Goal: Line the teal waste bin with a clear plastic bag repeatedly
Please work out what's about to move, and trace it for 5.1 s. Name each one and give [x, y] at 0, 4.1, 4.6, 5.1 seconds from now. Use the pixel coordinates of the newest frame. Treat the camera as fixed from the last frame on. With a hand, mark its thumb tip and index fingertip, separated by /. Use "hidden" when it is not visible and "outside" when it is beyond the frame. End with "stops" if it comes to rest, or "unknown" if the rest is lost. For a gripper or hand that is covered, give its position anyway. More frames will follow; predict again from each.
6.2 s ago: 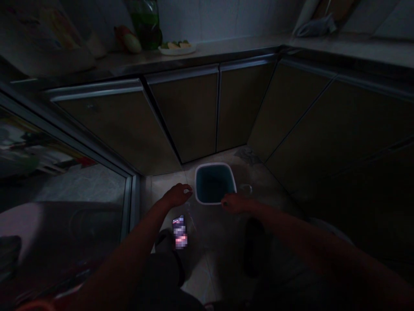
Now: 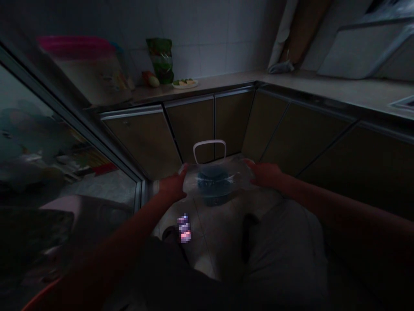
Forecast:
left hand: [187, 197]/[188, 169] [198, 192]/[199, 193] [199, 200]/[199, 201] [200, 196]/[200, 194]

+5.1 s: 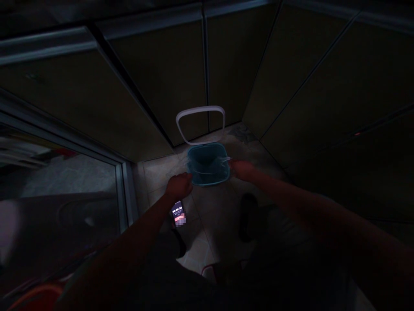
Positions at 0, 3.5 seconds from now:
left hand: [190, 184]/[191, 181] [184, 167]/[185, 160]
right hand: [233, 172]/[229, 168] [229, 158]/[230, 159]

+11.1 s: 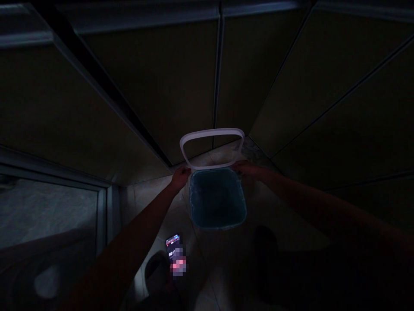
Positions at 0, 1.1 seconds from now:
left hand: [192, 169]/[190, 173] [181, 155]/[185, 156]

